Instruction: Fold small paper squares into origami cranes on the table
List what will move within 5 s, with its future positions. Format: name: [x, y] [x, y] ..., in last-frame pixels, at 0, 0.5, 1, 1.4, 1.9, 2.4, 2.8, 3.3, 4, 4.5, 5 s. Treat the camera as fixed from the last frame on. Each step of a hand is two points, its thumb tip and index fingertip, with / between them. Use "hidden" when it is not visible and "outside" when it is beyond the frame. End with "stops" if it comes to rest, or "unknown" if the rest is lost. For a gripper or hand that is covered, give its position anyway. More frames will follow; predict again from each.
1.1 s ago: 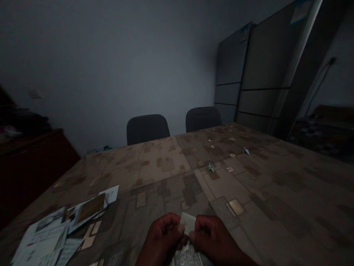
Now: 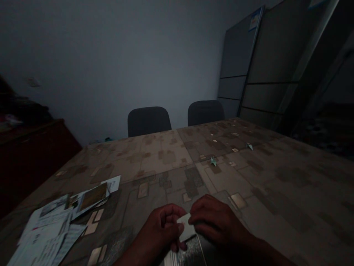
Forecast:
small folded origami paper: [186, 227] [185, 230] [186, 231] [186, 231] [187, 235] [186, 242] [185, 245] [186, 250] [186, 251] [187, 250] [188, 246]
left hand: [189, 224]/[185, 221] [189, 229]/[186, 222] [188, 231]/[185, 221] [188, 231]/[187, 221] [184, 249]/[189, 232] [173, 265]/[187, 262] outside/[188, 262] outside outside/[189, 265] outside/[185, 251] outside/[187, 248]
right hand: [196, 225]/[189, 224] [192, 233]/[189, 233] [193, 233]/[189, 234] [193, 242]/[188, 236] [194, 237]/[198, 244] [192, 245]/[197, 251] [191, 248]/[192, 250] [192, 248]/[191, 248] [194, 243]/[192, 245] [194, 248]/[192, 245] [200, 240]/[188, 232]

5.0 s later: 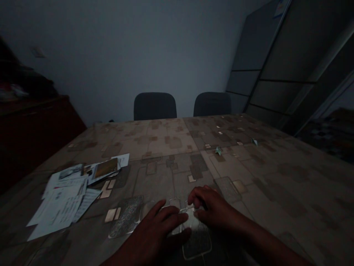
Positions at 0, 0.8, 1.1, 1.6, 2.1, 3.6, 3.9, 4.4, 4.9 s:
small folded origami paper: [190, 217] [189, 218] [188, 216] [187, 215] [190, 201] [188, 198] [189, 198] [187, 196] [189, 195]
left hand: [184, 235]/[189, 219] [183, 235]/[185, 218] [185, 232]/[183, 217] [184, 236]/[184, 219] [174, 217]/[180, 201] [190, 196]/[182, 199] [193, 197]/[182, 196] [193, 197]/[183, 189] [189, 195]/[181, 184]
right hand: [201, 214]/[191, 207] [193, 217]/[190, 208] [196, 213]/[190, 206] [192, 212]/[189, 206] [193, 200]/[195, 198] [196, 203]/[190, 207] [198, 201]/[191, 204] [198, 202]/[191, 203] [196, 200]/[194, 202]

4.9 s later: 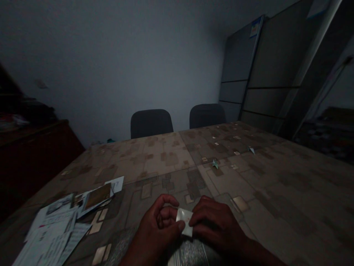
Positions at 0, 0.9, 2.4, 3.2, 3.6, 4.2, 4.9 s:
left hand: [185, 222]/[176, 209] [182, 215]/[182, 210] [179, 211]/[183, 218] [185, 218]/[180, 227] [185, 216]/[181, 228] [187, 218]/[182, 226] [184, 214]/[180, 226]
right hand: [191, 228]/[190, 230] [192, 221]/[185, 219] [198, 225]/[196, 228] [191, 226]/[197, 228] [191, 222]/[198, 225] [192, 219]/[197, 227] [191, 224]/[195, 228]

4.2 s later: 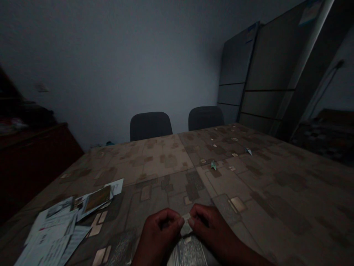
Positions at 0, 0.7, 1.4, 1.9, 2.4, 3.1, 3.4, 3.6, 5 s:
small folded origami paper: [186, 224] [185, 220] [184, 216] [185, 218] [185, 218] [186, 220] [185, 216] stops
left hand: [185, 219]/[181, 227] [183, 215]/[179, 227] [180, 213]/[177, 224] [189, 222]/[181, 233] [189, 223]/[181, 235] [191, 227]/[181, 239] [189, 224]/[182, 236] [183, 214]/[184, 226] [185, 225]/[181, 229]
right hand: [190, 220]/[196, 228] [190, 224]/[194, 228] [187, 222]/[190, 222] [191, 213]/[195, 222] [191, 217]/[195, 224] [191, 218]/[197, 229] [193, 207]/[193, 222] [190, 216]/[191, 226] [192, 216]/[189, 206]

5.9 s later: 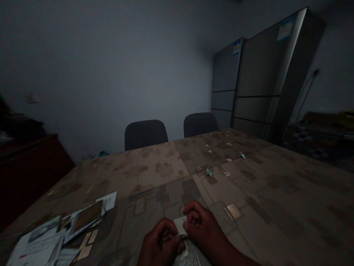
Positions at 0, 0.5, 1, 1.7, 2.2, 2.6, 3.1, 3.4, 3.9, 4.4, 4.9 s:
small folded origami paper: [181, 225] [180, 224] [181, 225] [179, 219] [179, 221] [176, 219] [176, 219] [177, 220] [180, 222] [181, 226] [182, 229]
left hand: [183, 233]/[176, 238] [180, 230]/[174, 236] [179, 230]/[174, 238] [175, 228]/[177, 227] [175, 226]/[172, 226] [173, 223]/[168, 217] [175, 224]/[166, 230] [173, 225]/[165, 231] [175, 225]/[169, 231] [176, 230]/[172, 234] [177, 233]/[174, 239]
right hand: [184, 228]/[185, 217] [184, 221]/[186, 216] [186, 225]/[186, 217] [185, 228]/[187, 230] [188, 228]/[187, 230] [192, 227]/[191, 229] [188, 224]/[192, 230] [187, 224]/[190, 230] [189, 229]/[190, 232] [188, 230]/[189, 234] [188, 232]/[190, 237]

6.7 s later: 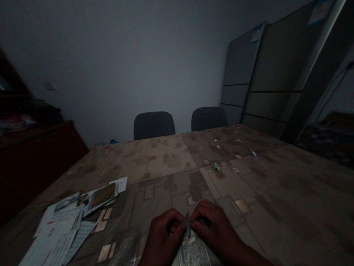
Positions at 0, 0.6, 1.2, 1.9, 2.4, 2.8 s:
small folded origami paper: [188, 222] [188, 220] [190, 215] [190, 207] [191, 208] [191, 211]
left hand: [185, 224]/[185, 231] [185, 220]/[183, 227] [182, 217]/[181, 223] [184, 210]/[182, 215] [186, 210]/[184, 215] [189, 212]/[187, 215]
right hand: [194, 224]/[194, 228] [196, 223]/[194, 226] [196, 215]/[196, 220] [200, 210]/[196, 211] [196, 211]/[194, 212] [196, 214]/[193, 214]

